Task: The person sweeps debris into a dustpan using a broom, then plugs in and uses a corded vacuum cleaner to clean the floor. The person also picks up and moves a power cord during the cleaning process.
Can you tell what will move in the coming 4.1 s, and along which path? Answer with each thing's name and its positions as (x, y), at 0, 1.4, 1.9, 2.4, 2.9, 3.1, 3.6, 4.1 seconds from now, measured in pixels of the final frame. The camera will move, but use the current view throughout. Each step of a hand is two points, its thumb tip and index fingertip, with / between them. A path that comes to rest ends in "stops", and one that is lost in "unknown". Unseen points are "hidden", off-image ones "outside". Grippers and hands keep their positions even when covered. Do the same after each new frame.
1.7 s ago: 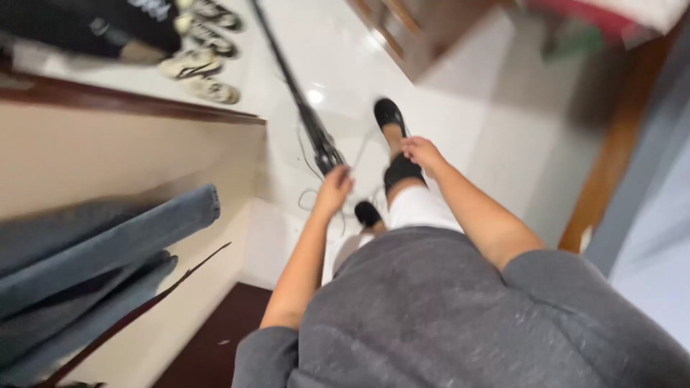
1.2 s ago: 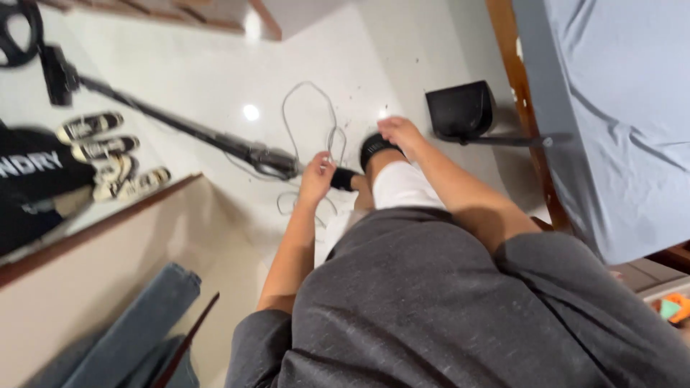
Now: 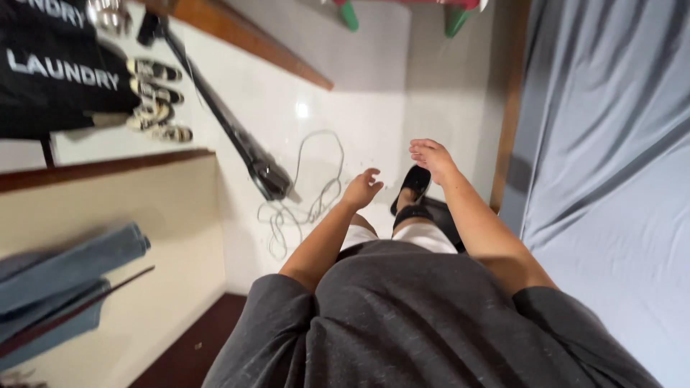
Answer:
black long-handled dustpan: (440, 218) (441, 230) (362, 228) (334, 243) (387, 268) (393, 289) (395, 310) (401, 316)
left hand: (381, 184)/(377, 172) (356, 327)/(358, 317) (334, 303)/(340, 291) (323, 306)/(321, 304) (353, 343)/(355, 339) (371, 372)/(368, 370) (376, 386)/(378, 385) outside
right hand: (416, 148)/(411, 144) (430, 289)/(435, 285) (338, 330)/(346, 321) (340, 377)/(348, 369) outside outside outside (445, 349)/(456, 343)

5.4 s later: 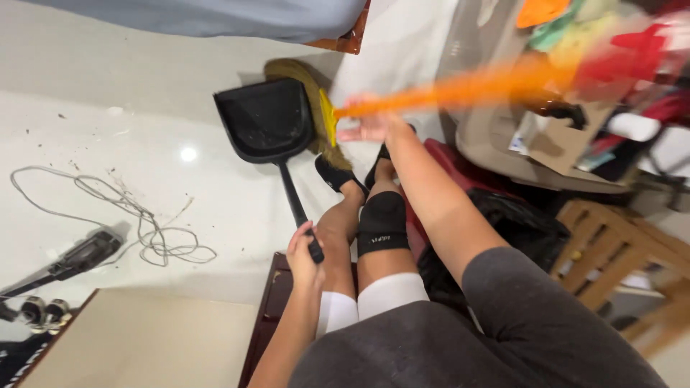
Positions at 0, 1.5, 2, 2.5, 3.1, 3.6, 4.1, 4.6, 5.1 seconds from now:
black long-handled dustpan: (266, 126) (259, 155) (221, 229) (223, 230) (228, 213) (228, 174) (206, 163) stops
straw broom with orange handle: (343, 113) (406, 72) (176, 238) (86, 128) (0, 203) outside outside outside outside
left hand: (308, 237)/(308, 223) (252, 282)/(253, 272) (224, 333)/(226, 324) (199, 336)/(207, 327) (213, 320)/(216, 307) (209, 265)/(213, 250) (259, 308)/(262, 292) (244, 321)/(247, 307) (179, 291)/(183, 284)
right hand: (354, 92)/(341, 107) (412, 189)/(415, 168) (281, 278)/(278, 260) (180, 170)/(179, 162) (64, 192)/(47, 178) (127, 318)/(112, 275) (188, 368)/(196, 359) outside/(141, 353) (86, 274)/(56, 255)

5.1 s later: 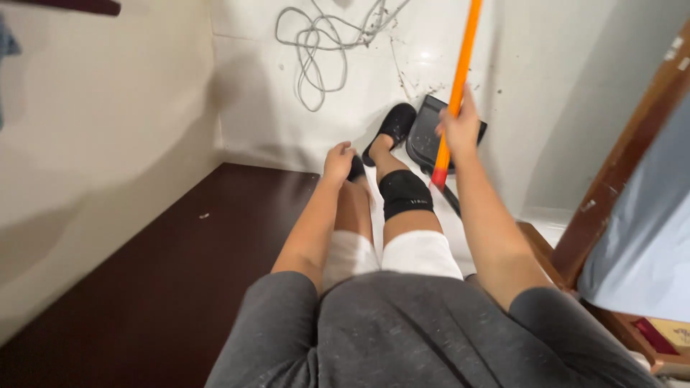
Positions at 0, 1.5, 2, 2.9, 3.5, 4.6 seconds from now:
straw broom with orange handle: (470, 32) (442, 40) (448, 34) outside stops
grey power cord: (323, 48) (323, 48) (347, 34) (370, 103) (410, 74) outside
left hand: (354, 148)/(350, 142) (359, 108)/(355, 92) (358, 66)/(363, 65) (350, 61)/(345, 28) (394, 112)/(361, 37) outside
right hand: (444, 114)/(467, 82) (404, 55)/(400, 47) (409, 82)/(413, 76) (415, 113)/(381, 103) (448, 46)/(439, 33) (454, 101)/(449, 104)

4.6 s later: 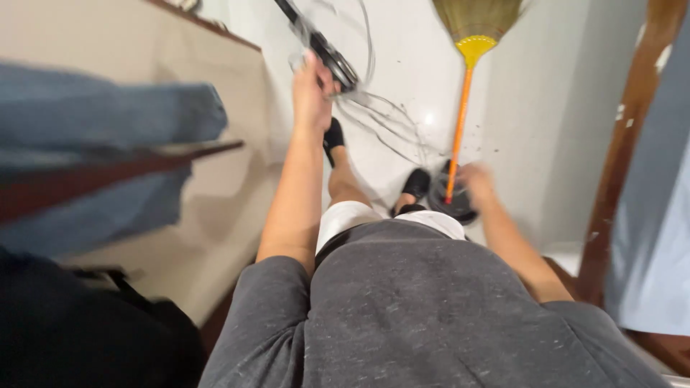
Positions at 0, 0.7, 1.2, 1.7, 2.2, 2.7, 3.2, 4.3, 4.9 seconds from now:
black stick vacuum cleaner: (315, 43) (315, 43) (320, 56) (326, 28) outside outside outside outside hidden
grey power cord: (343, 92) (317, 105) (322, 114) (317, 95) (305, 44) outside outside (297, 3) (297, 3)
left hand: (307, 59)/(317, 81) (318, 96)/(318, 89) (317, 107)/(318, 108) (324, 91)/(316, 87) (318, 37)/(307, 34) outside outside (406, 123)/(412, 118) (396, 187)/(399, 185)
right hand: (459, 172)/(456, 173) (341, 101)/(336, 102) (339, 93)/(346, 78) (355, 71)/(354, 63) outside outside outside (463, 122)/(459, 119) (438, 184)/(440, 183)

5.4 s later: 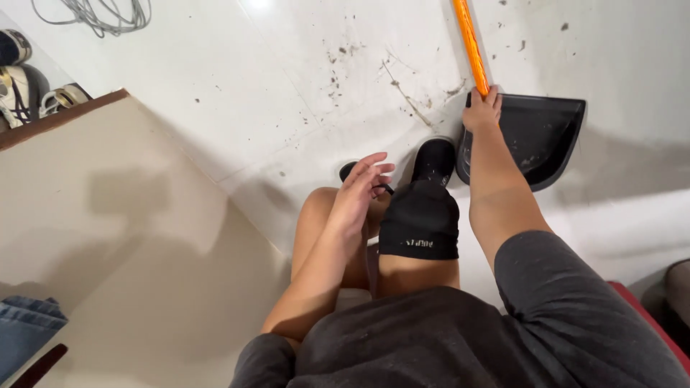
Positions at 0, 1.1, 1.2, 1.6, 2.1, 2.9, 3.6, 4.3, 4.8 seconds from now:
black long-handled dustpan: (528, 140) (528, 140) (528, 140) (528, 140) (528, 140) (528, 140) (536, 162) (550, 206) (504, 230)
straw broom with orange handle: (468, 32) outside outside outside outside (467, 300) outside outside outside
left hand: (372, 167)/(382, 153) (330, 374)/(330, 353) (329, 378)/(328, 358) (325, 382)/(325, 360) (301, 386)/(303, 361) (515, 355)/(500, 319) (636, 383)/(628, 368) outside outside
right hand: (464, 108)/(470, 85) outside outside (424, 340)/(406, 314) outside (637, 329)/(597, 311) outside outside (478, 380)/(460, 360)

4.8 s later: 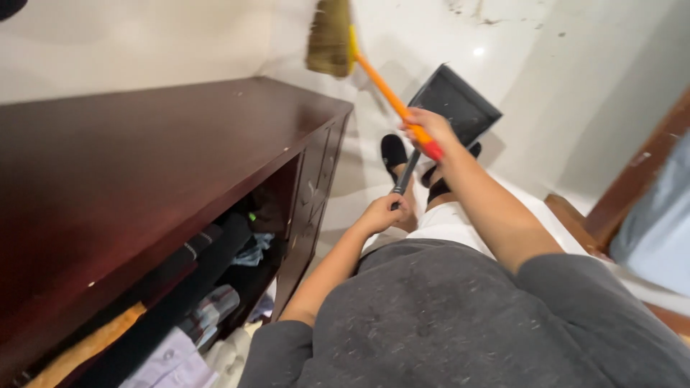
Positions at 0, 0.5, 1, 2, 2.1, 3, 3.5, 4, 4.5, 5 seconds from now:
black long-handled dustpan: (453, 110) (477, 122) (527, 59) outside outside outside outside outside outside outside
straw broom with orange handle: (359, 58) (537, 43) outside outside (579, 3) outside outside outside (597, 106) outside
left hand: (401, 217)/(405, 210) (434, 191)/(440, 187) (449, 96)/(458, 94) outside outside outside outside outside outside outside
right hand: (411, 119)/(403, 113) (545, 159)/(549, 137) outside (485, 93)/(486, 87) (475, 126)/(479, 115) (363, 38)/(358, 31) (417, 53)/(415, 51) (367, 10)/(360, 10) (505, 133)/(515, 136) (503, 80)/(503, 72)

